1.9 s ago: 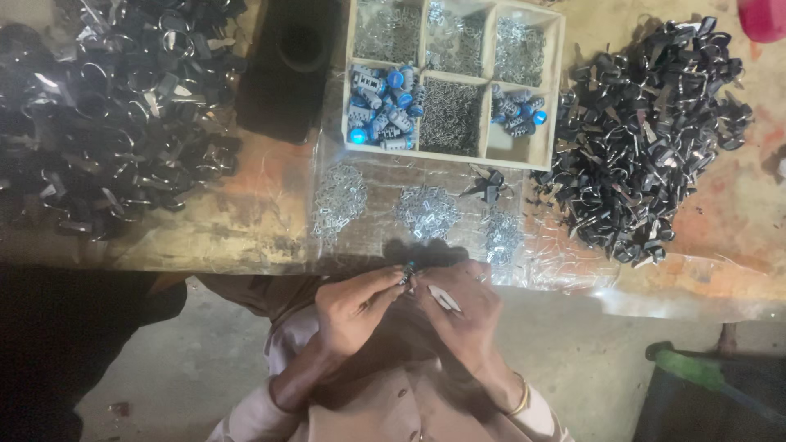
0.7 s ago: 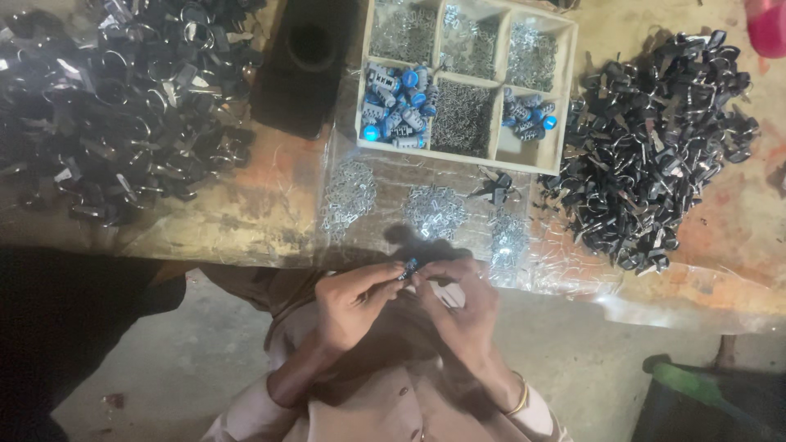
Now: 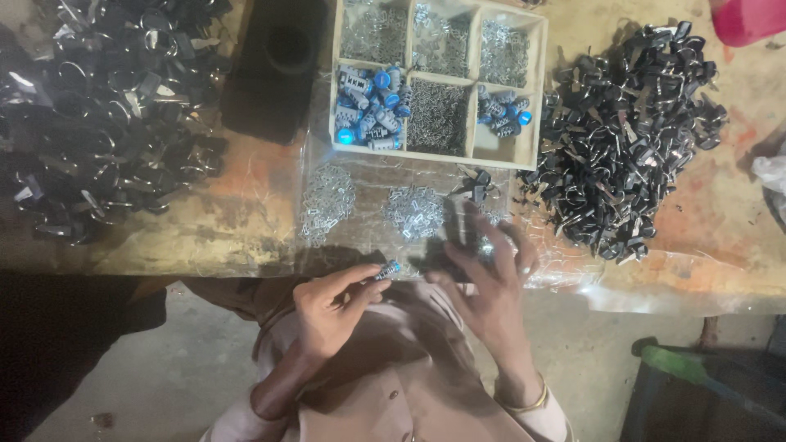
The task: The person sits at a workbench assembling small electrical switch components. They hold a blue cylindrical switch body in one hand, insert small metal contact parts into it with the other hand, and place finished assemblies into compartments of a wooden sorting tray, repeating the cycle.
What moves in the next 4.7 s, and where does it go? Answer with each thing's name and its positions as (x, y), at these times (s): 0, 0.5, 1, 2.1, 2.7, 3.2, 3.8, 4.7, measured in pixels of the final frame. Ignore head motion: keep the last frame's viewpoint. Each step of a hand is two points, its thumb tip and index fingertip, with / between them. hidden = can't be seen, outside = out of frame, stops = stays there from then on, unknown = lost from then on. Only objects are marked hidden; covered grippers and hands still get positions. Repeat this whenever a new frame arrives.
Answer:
blue-capped metal cylinder: (389, 270) (382, 267) (379, 267) (323, 273) (342, 274) (334, 276) (332, 271) (345, 268)
left hand: (379, 284)/(375, 265) (374, 284)/(369, 263) (370, 285)/(366, 262) (320, 292)/(310, 271) (337, 290)/(328, 273) (330, 292)/(320, 277) (327, 286)/(320, 265) (339, 284)/(332, 268)
right hand: (432, 278)/(450, 252) (443, 282)/(439, 267) (391, 283)/(396, 267) (367, 279)/(369, 274) (361, 284)/(363, 270) (360, 295)/(349, 281) (334, 275)/(324, 255) (362, 330)/(356, 321)

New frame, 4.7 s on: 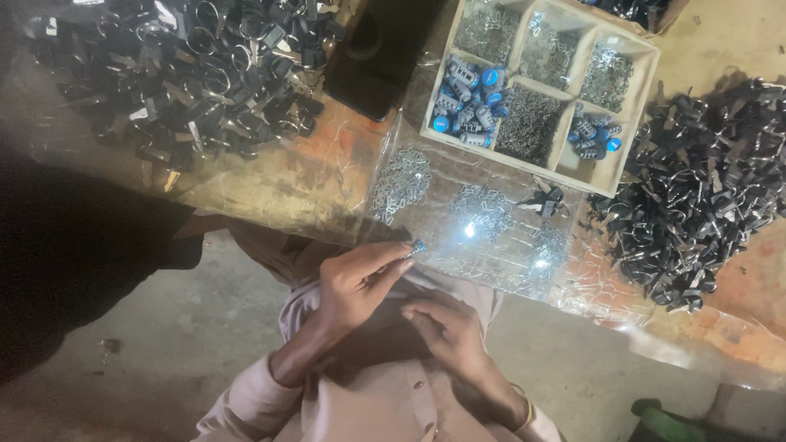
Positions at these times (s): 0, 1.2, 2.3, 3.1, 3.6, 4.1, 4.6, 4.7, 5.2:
blue-capped metal cylinder: (415, 249) (439, 289) (454, 277) (663, 30) hidden hidden hidden hidden hidden
black-headed keys on a ring: (547, 199) (547, 199) (486, 282) (664, 58) hidden hidden hidden hidden hidden
black-headed keys on a ring: hidden hidden hidden hidden hidden hidden (713, 256) (692, 262) hidden
left hand: (406, 263)/(404, 246) (435, 298)/(440, 277) (449, 281)/(448, 263) (451, 272)/(448, 247) (469, 262)/(478, 240) (570, 154)/(591, 144) (584, 125)/(593, 124) (598, 140)/(606, 127) (556, 135)/(564, 112)
right hand: (409, 313)/(406, 303) (484, 261)/(489, 240) (464, 285)/(470, 269) (646, 48)/(656, 13) (652, 240)/(660, 220) (696, 240)/(727, 217) (703, 240)/(713, 258) (667, 237)/(682, 249) (576, 210)/(587, 195)

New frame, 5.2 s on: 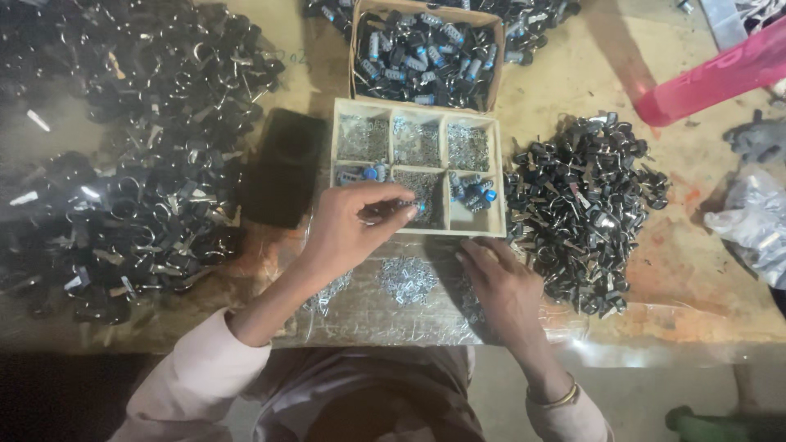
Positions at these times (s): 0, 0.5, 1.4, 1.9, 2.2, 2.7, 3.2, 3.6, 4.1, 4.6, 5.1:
blue-capped metal cylinder: (411, 205) (407, 198) (405, 193) (404, 195) (402, 195) (402, 195) (403, 204) (402, 197) (401, 188) (401, 198) (404, 192)
left hand: (410, 213)/(411, 195) (403, 210)/(405, 188) (402, 207)/(398, 186) (401, 207)/(396, 189) (399, 208)/(395, 190) (397, 208)/(393, 190) (401, 211)/(397, 195) (397, 208)/(392, 193) (392, 200)/(391, 183) stops
right hand: (463, 260)/(466, 246) (429, 206)/(429, 193) (422, 194)/(419, 183) (420, 198)/(417, 184) (417, 203)/(413, 187) (416, 202)/(413, 188) (417, 202)/(409, 200) (418, 200)/(408, 184) (425, 186)/(426, 177) (414, 201)/(409, 193) (424, 188)/(419, 176)

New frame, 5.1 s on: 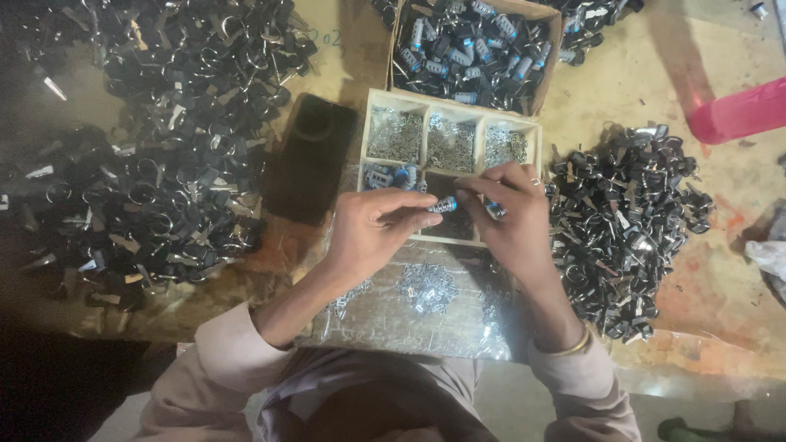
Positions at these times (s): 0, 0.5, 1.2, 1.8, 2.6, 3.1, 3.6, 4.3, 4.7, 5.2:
right hand: (462, 200)/(458, 187) (460, 205)/(457, 195) (455, 212)/(457, 202) (461, 206)/(461, 196) (455, 210)/(456, 197) (457, 227)/(451, 202) (449, 214)/(445, 201) (464, 204)/(462, 190) (456, 210)/(454, 196) (497, 220)/(494, 195)

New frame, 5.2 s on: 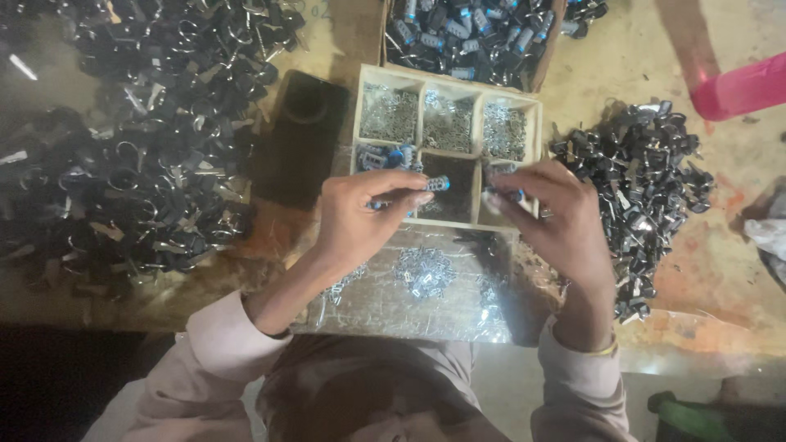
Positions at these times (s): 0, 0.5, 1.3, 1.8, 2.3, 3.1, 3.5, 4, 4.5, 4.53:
blue-capped metal cylinder: (436, 184) (425, 196) (310, 327) (388, 337) (401, 333) stops
left hand: (422, 196)/(422, 180) (410, 210)/(406, 190) (304, 340)/(293, 320) (381, 351)/(379, 331) (386, 350)/(388, 332) stops
right hand: (496, 202)/(494, 176) (474, 284)/(477, 269) (357, 341)/(357, 301) (421, 342)/(418, 329) (411, 344)/(421, 322) (451, 334)/(481, 293) (468, 365)/(458, 342) (429, 346)/(427, 337) (424, 345)/(419, 329) (428, 342)/(425, 325)

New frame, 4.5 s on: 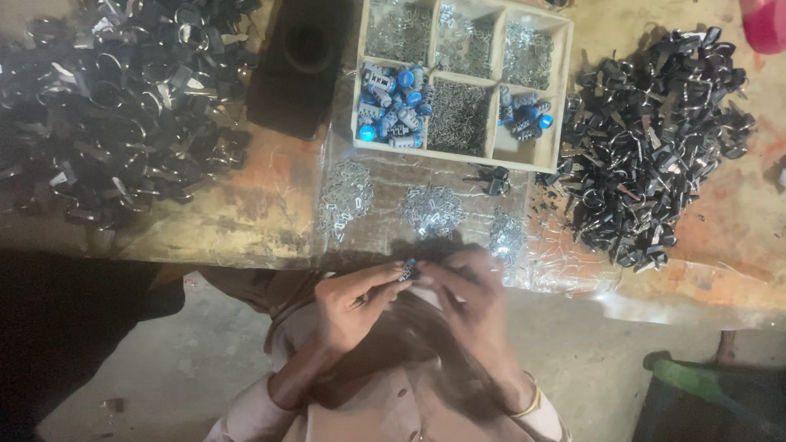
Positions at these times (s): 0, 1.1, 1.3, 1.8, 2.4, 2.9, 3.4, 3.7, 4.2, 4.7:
blue-capped metal cylinder: (408, 270) (406, 269) (404, 269) (395, 269) (391, 268) (411, 278) stops
right hand: (433, 279)/(431, 261) (415, 287)/(423, 273) (410, 286)/(411, 270) (428, 286)/(432, 262) (422, 285)/(418, 274) (422, 296)/(425, 286) (467, 275)/(484, 248) (461, 285)/(485, 255) (471, 299)/(473, 291) (427, 285)/(429, 271)

